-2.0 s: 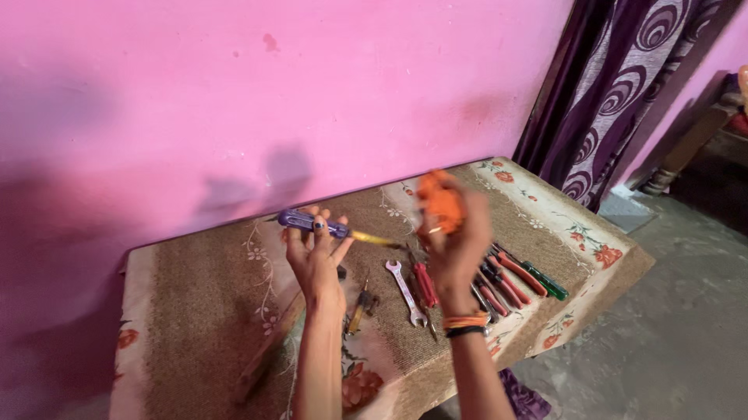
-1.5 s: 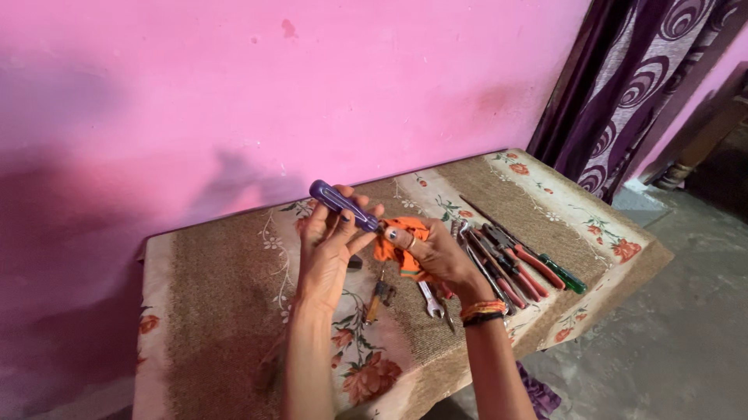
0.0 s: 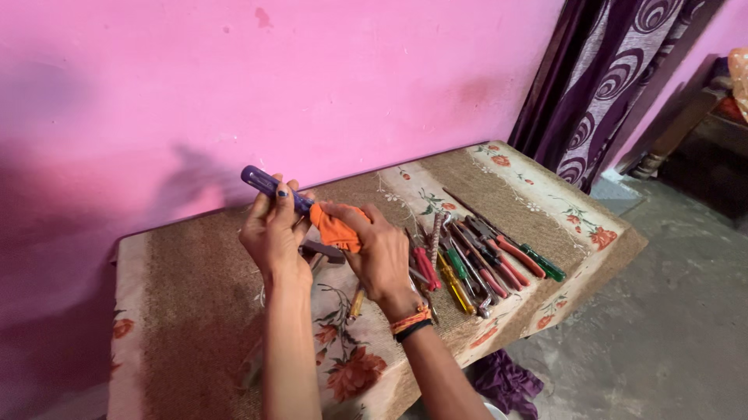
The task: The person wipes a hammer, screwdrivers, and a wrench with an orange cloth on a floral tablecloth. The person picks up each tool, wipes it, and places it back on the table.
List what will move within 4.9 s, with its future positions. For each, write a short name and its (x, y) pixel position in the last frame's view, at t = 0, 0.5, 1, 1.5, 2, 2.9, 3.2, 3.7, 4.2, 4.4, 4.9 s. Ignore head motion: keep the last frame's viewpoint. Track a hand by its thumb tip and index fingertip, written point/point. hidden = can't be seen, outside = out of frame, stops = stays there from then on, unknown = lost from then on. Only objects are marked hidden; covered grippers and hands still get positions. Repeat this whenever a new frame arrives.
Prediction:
long screwdriver with blue handle and yellow sleeve: (309, 208) (332, 221) (321, 216) (361, 236) (349, 222) (358, 219) (369, 206) (357, 223) (340, 220) (327, 216) (329, 224)
orange cloth: (338, 226) (363, 238) (347, 231) (392, 250) (430, 185) (390, 221) (403, 211) (397, 221) (442, 210) (476, 192) (375, 229)
left hand: (286, 194)/(281, 182) (312, 202)/(303, 195) (298, 197)/(295, 196) (322, 207)/(314, 200) (296, 203)/(283, 213) (310, 198)/(302, 185) (336, 215)/(303, 165) (336, 226)/(339, 220) (315, 229)/(317, 221) (300, 228)/(299, 215) (298, 222)/(305, 212)
right hand: (345, 249)/(330, 208) (357, 244)/(346, 238) (359, 239)/(333, 210) (375, 258)/(368, 247) (410, 199)/(423, 166) (375, 242)/(376, 215) (403, 237)/(399, 207) (390, 241)/(393, 214) (433, 226)/(440, 203) (455, 202)/(471, 181) (356, 244)/(360, 231)

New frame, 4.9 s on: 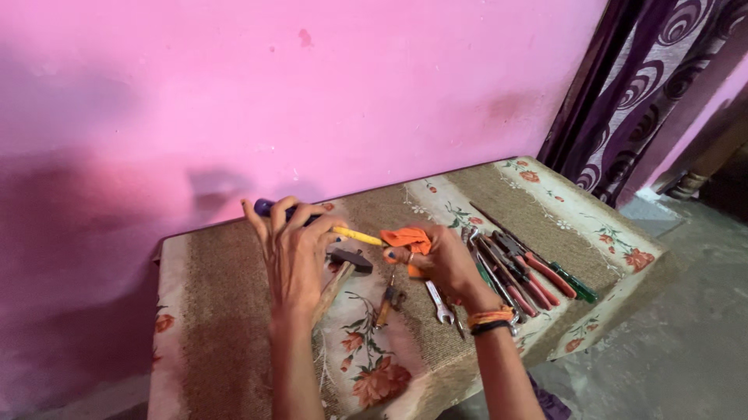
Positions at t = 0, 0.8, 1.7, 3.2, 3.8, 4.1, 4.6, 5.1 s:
long screwdriver with blue handle and yellow sleeve: (363, 238) (328, 247) (303, 206) (323, 227) (299, 248) (294, 248) (269, 247) (279, 250)
orange cloth: (408, 245) (374, 248) (377, 237) (353, 245) (334, 259) (351, 256) (323, 269) (345, 262)
left hand: (335, 234)/(342, 226) (302, 252)/(302, 239) (296, 236)/(309, 247) (307, 211)/(317, 208) (276, 222)/(275, 224) (253, 222)/(252, 223) (225, 227)/(224, 228) (236, 235)/(232, 236)
right hand: (389, 259)/(393, 246) (376, 265)/(371, 245) (392, 211)/(377, 208) (354, 265)/(341, 240) (325, 277)/(318, 250) (338, 262)/(342, 254) (304, 279)/(308, 239) (339, 256)/(339, 245)

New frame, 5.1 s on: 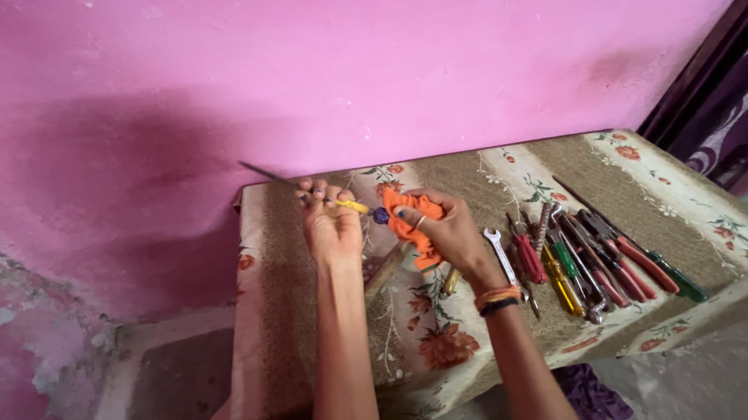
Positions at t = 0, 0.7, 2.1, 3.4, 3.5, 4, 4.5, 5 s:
long screwdriver with blue handle and yellow sleeve: (348, 204) (353, 203) (366, 202) (365, 198) (365, 195) (356, 189) stops
orange cloth: (413, 223) (418, 234) (424, 235) (419, 223) (411, 224) stops
left hand: (308, 185)/(304, 186) (303, 179)/(310, 179) (329, 178)/(323, 178) (316, 167)/(330, 164) (316, 168)/(327, 160) (313, 161)/(319, 158) (317, 166)/(317, 154) (315, 165)/(321, 150)
right hand: (408, 216)/(407, 205) (407, 213)/(399, 222) (419, 223)/(407, 223) (408, 215)/(405, 217) (401, 227)/(401, 216) (395, 230)/(394, 211) (400, 227)/(403, 196) (394, 223)/(394, 205)

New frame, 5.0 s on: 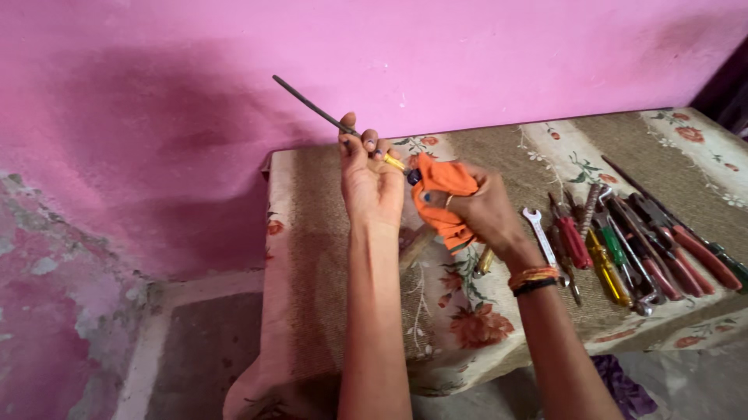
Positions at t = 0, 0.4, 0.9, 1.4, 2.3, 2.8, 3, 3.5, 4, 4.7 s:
long screwdriver with blue handle and yellow sleeve: (390, 160) (388, 160) (404, 160) (402, 155) (397, 132) (396, 124) (404, 122) (392, 130) (403, 125) (425, 124)
orange cloth: (445, 198) (436, 185) (450, 199) (453, 179) (484, 168) (475, 181) (488, 183) (464, 178) (482, 177) (507, 178)
left hand: (343, 133)/(350, 117) (338, 138)/(342, 119) (359, 134)/(361, 107) (383, 140)/(369, 120) (435, 145)/(417, 126) (431, 145)/(429, 129) (439, 147)/(436, 129) (429, 144)/(421, 129) (440, 148)/(431, 132) (462, 147)/(455, 129)
right hand: (426, 199)/(426, 179) (429, 199)/(431, 160) (435, 202)/(436, 186) (444, 189)/(451, 154) (472, 164)/(476, 151) (477, 174)/(470, 150) (480, 165)/(466, 167) (455, 177)/(458, 169) (474, 175)/(474, 164) (492, 163)/(491, 160)

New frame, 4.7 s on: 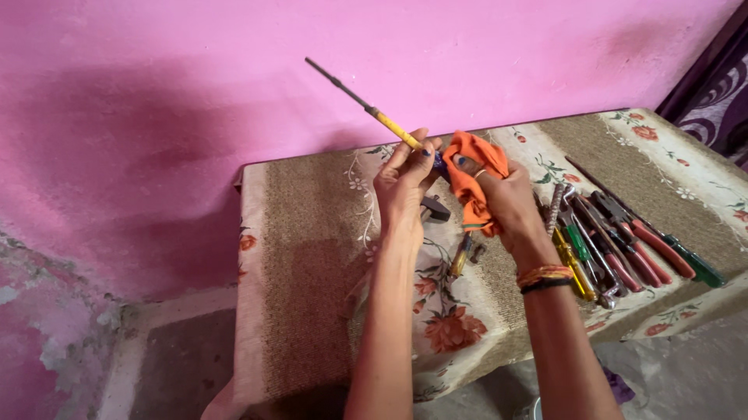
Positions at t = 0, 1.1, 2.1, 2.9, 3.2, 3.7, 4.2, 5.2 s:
long screwdriver with blue handle and yellow sleeve: (394, 128) (461, 103) (460, 188) (396, 195) (382, 189) (389, 144) (361, 194) (353, 239)
orange cloth: (475, 177) (521, 178) (516, 203) (441, 215) (431, 217) (432, 221) (482, 217) (486, 219)
left hand: (430, 149)/(423, 132) (488, 153)/(464, 120) (404, 196)/(418, 180) (376, 218)/(384, 191) (363, 195)/(336, 160) (404, 171)/(415, 167) (356, 209)/(353, 196) (362, 223)/(352, 207)
right hand: (459, 163)/(459, 160) (525, 182)/(531, 166) (525, 214)/(519, 175) (455, 213)/(444, 195) (449, 209)/(440, 204) (425, 210)/(417, 211) (476, 204)/(476, 196) (485, 207)/(491, 198)

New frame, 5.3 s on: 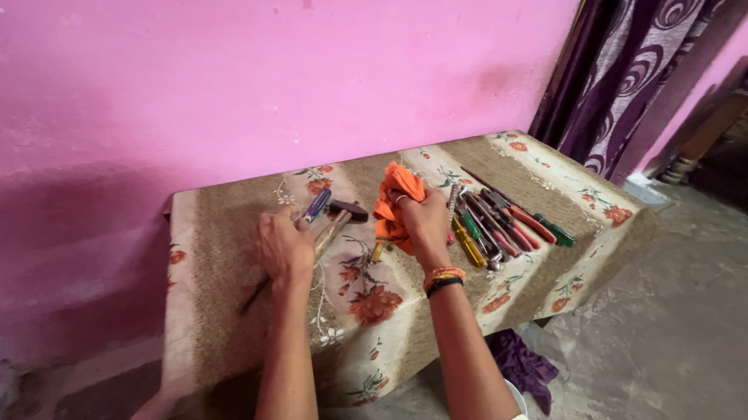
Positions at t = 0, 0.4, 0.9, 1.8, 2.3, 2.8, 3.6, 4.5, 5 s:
orange cloth: (399, 204) (434, 209) (530, 225) (507, 245) (506, 249) (500, 250) (502, 242) (462, 233) (470, 188)
silver ring wrench: (480, 231) (480, 231) (480, 231) (480, 231) (480, 231) (480, 231) (480, 231) (449, 158) (401, 222)
left hand: (306, 227)/(294, 212) (353, 203)/(346, 191) (438, 212)/(435, 200) (467, 224)/(462, 210) (447, 230)/(446, 210) (448, 225)/(446, 213) (437, 227)/(435, 221) (435, 184)/(440, 177) (424, 205)/(428, 217)
right hand: (395, 193)/(402, 190) (438, 195)/(444, 189) (524, 208)/(535, 199) (508, 227)/(505, 225) (492, 237)/(510, 230) (494, 231)/(503, 232) (489, 223)/(505, 212) (444, 210)/(452, 216) (480, 173)/(488, 150)

